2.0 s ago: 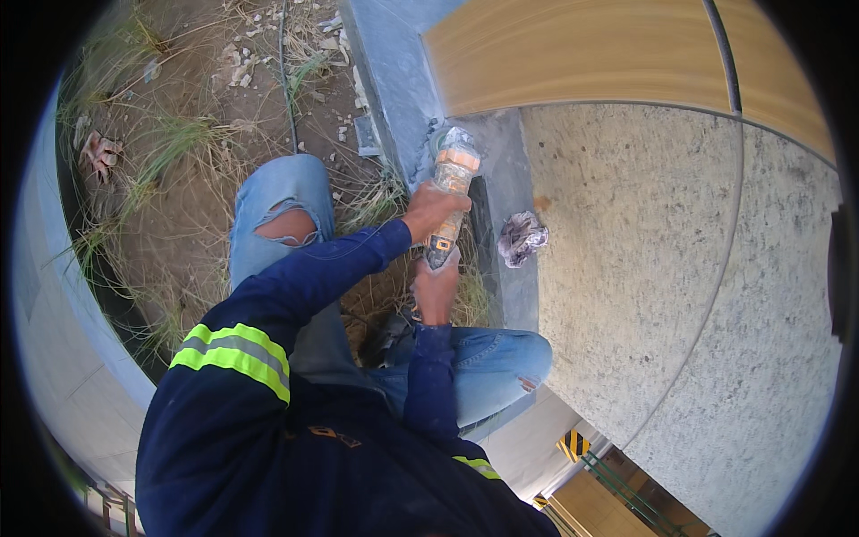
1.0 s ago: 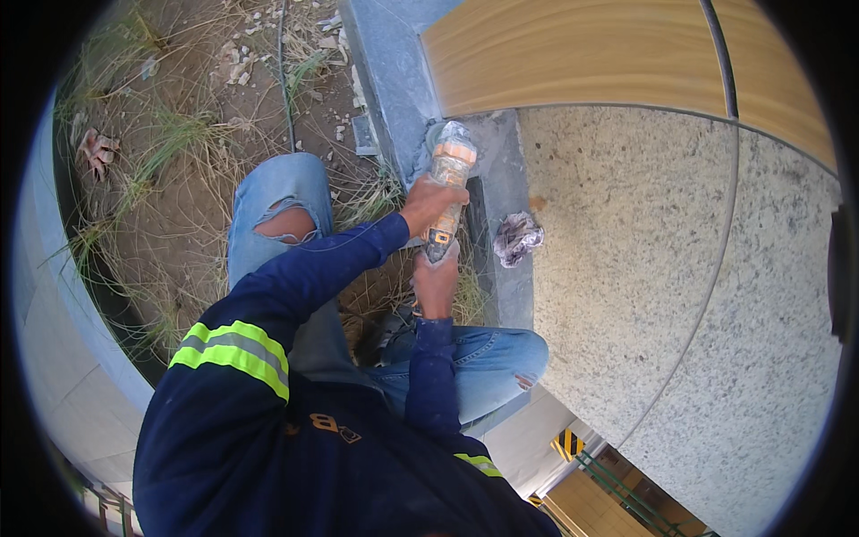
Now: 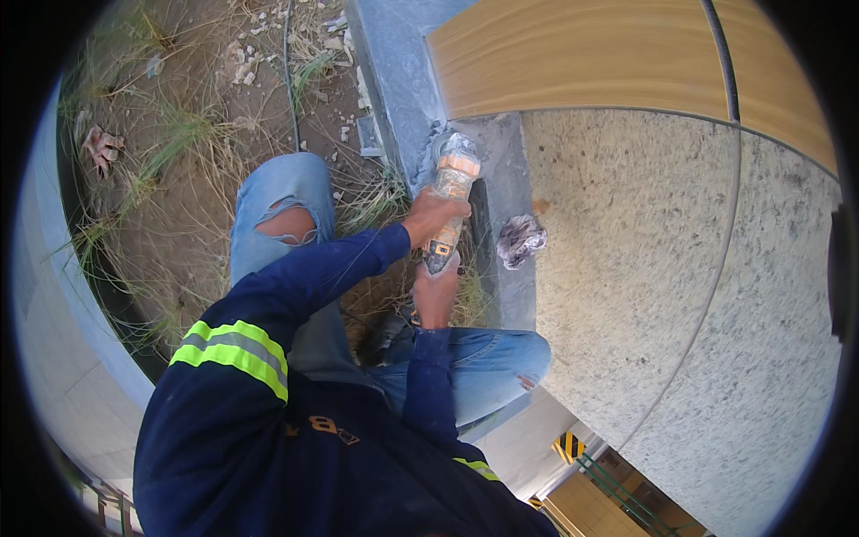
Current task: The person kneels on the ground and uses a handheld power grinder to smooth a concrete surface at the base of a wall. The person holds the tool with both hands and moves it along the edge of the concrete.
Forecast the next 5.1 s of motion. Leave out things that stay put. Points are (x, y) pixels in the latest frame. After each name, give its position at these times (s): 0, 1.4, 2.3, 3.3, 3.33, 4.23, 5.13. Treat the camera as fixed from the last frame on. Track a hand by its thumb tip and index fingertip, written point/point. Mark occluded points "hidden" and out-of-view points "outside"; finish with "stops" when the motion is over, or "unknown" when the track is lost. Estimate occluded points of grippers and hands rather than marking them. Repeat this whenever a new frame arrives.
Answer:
dusty orange angle grinder: (450, 203) (439, 213) (446, 195) (402, 172) (400, 170) stops
left hand: (468, 210)/(462, 203) (458, 222)/(451, 210) (463, 202)/(458, 196) (422, 184)/(416, 175) (419, 181)/(413, 173) (415, 171)/(408, 161) (417, 175)/(409, 167)
right hand: (422, 261)/(443, 250) (412, 271)/(447, 257) (413, 254)/(449, 241) (369, 239)/(403, 225) (364, 236)/(400, 222) (356, 226)/(393, 215) (364, 235)/(397, 222)

